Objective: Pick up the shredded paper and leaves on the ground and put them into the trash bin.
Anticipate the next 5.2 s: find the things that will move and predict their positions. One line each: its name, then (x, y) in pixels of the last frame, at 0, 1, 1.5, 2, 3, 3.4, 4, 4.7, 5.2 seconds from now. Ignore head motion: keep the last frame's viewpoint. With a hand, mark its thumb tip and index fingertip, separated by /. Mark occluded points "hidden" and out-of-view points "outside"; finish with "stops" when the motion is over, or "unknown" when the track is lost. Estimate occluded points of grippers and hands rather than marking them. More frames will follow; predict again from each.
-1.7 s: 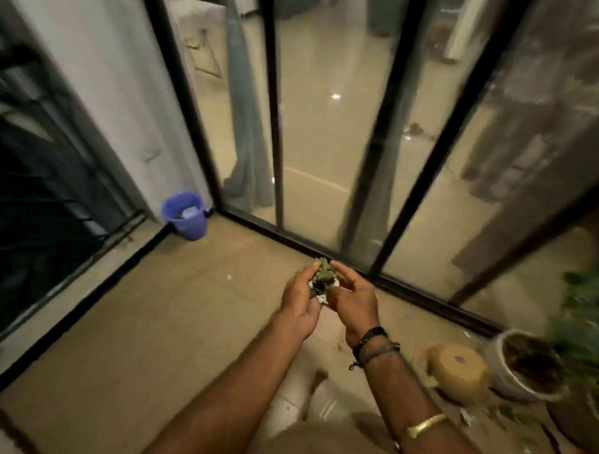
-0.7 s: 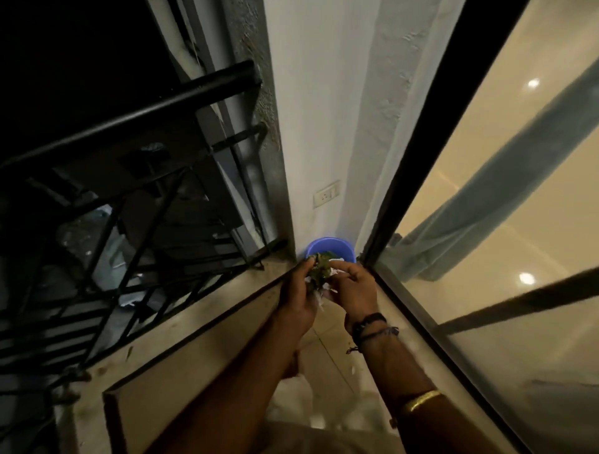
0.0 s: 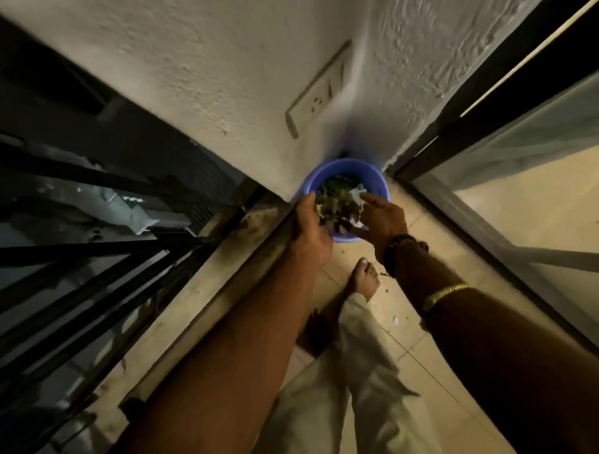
left hand: (318, 195)/(329, 199) (586, 425)/outside unknown
right hand: (359, 208)/(360, 203) outside unknown

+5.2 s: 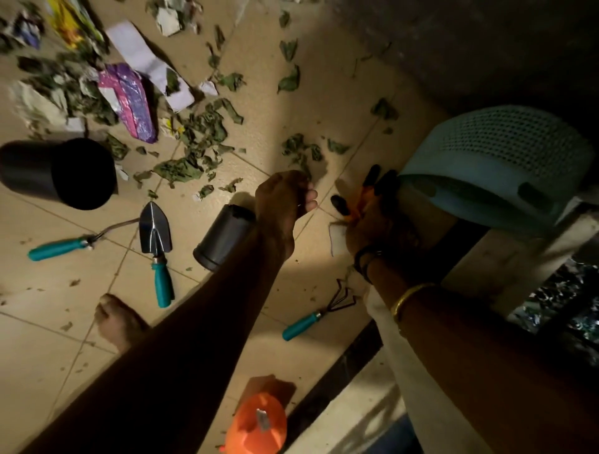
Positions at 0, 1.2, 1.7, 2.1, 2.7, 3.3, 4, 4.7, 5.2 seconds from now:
orange gardening glove: (363, 202) (340, 226) stops
handful of dry leaves and white paper: (304, 149) (301, 164) (274, 162) (243, 166) (250, 136) (221, 138) (124, 159) outside (120, 24)
left hand: (301, 181)/(310, 179) (298, 137)/(311, 141) (268, 143)/(282, 147) (239, 146)/(249, 142) (251, 108)/(265, 113) (218, 115)/(231, 116) (145, 117)/(154, 120) outside (126, 13)/(122, 7)
right hand: (341, 209)/(381, 184) (319, 146)/(315, 141) (365, 137)/(354, 127) (291, 160)/(287, 154) (260, 131)/(253, 111) (279, 109)/(281, 78) (121, 146)/(123, 126) outside (259, 1)/outside

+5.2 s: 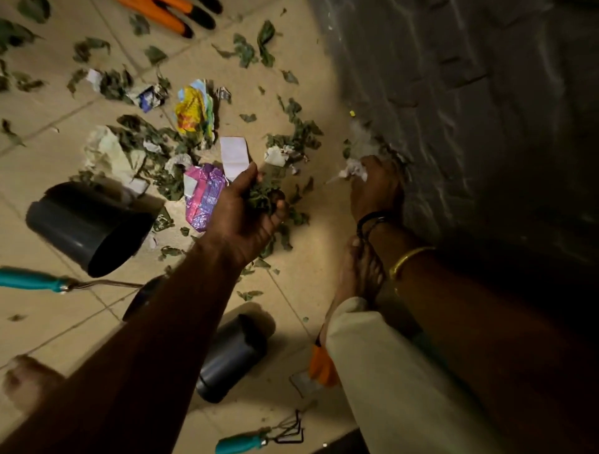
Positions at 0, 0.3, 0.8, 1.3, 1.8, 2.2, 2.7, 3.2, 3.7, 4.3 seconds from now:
handful of dry leaves and white paper: (263, 198) (252, 196) (210, 205) (189, 231) (148, 249) (147, 248) (6, 295) hidden hidden hidden
pink and purple wrapper: (203, 195) (203, 195) (203, 195) (203, 195) (203, 195) (214, 220) (167, 234) hidden hidden hidden
white paper strip: (235, 156) (235, 156) (235, 156) (235, 156) (235, 156) (235, 170) (210, 168) hidden hidden hidden
left hand: (262, 168)/(268, 177) (250, 167)/(253, 177) (199, 183)/(218, 180) (182, 208)/(203, 206) (148, 238)/(160, 227) (147, 238)/(159, 230) (1, 286)/(33, 266) unknown
right hand: (354, 180)/(359, 162) (335, 158)/(326, 133) (276, 166)/(269, 153) (192, 230)/(191, 217) (205, 193)/(241, 169) (214, 223)/(212, 191) (140, 231)/(155, 219) unknown

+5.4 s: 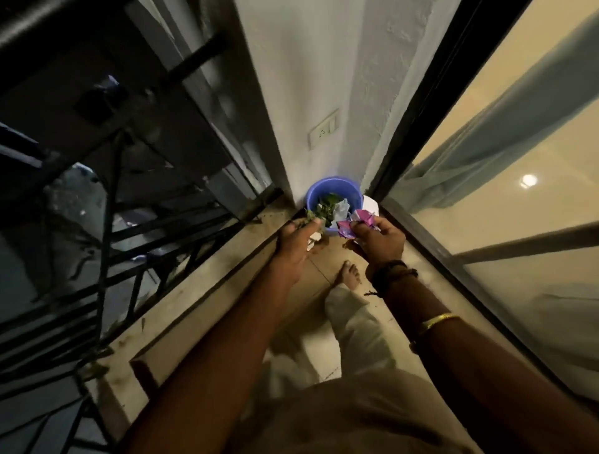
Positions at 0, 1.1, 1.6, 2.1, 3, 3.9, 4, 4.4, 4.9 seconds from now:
handful of dry leaves and white paper: (311, 232) (331, 177) hidden hidden hidden hidden hidden hidden hidden
pink and purple wrapper: (356, 223) (338, 203) (338, 203) hidden hidden hidden hidden hidden hidden
white paper strip: (371, 206) (341, 216) (341, 216) hidden hidden hidden hidden hidden hidden
left hand: (321, 225)/(318, 223) (322, 178)/(330, 184) (351, 164)/(356, 167) (420, 241)/(417, 247) outside outside outside outside outside
right hand: (353, 225)/(356, 219) (355, 193)/(354, 188) (393, 184)/(398, 173) (448, 304)/(460, 300) outside outside outside unknown

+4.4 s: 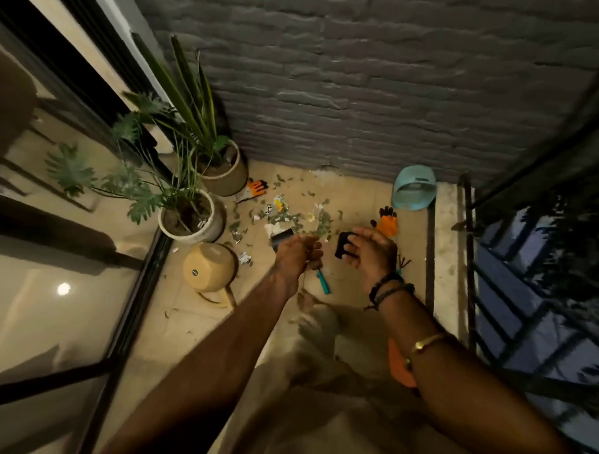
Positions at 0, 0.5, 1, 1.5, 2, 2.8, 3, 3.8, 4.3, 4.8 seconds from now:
handful of dry leaves: (324, 224) (324, 224) (324, 224) (324, 224) (324, 221) (326, 236) (327, 232) (314, 252) (316, 257) (312, 245)
left hand: (311, 246)/(318, 242) (319, 193)/(323, 191) (328, 218)/(331, 217) (328, 219)/(329, 217) (318, 223)/(319, 221) (315, 230)/(314, 230) (320, 226)/(322, 227) (307, 239)/(309, 237) (308, 244)/(311, 242) (302, 232)/(305, 231)
right hand: (352, 239)/(351, 233) (349, 185)/(347, 180) (345, 210)/(342, 207) (335, 219)/(333, 218) (330, 204)/(322, 200) (327, 230)/(322, 222) (324, 229)/(322, 227) (336, 226)/(332, 226) (326, 239)/(322, 240) (319, 216)/(318, 214)

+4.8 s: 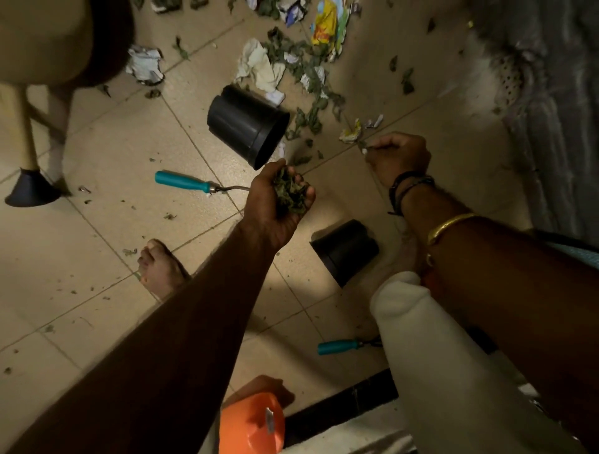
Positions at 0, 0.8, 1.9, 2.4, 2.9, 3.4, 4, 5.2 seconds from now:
handful of dry leaves: (291, 192) (308, 166) hidden hidden hidden hidden hidden hidden
left hand: (288, 162)/(294, 171) (308, 144)/(313, 150) unknown
right hand: (366, 154)/(368, 148) (335, 145)/(361, 115) unknown

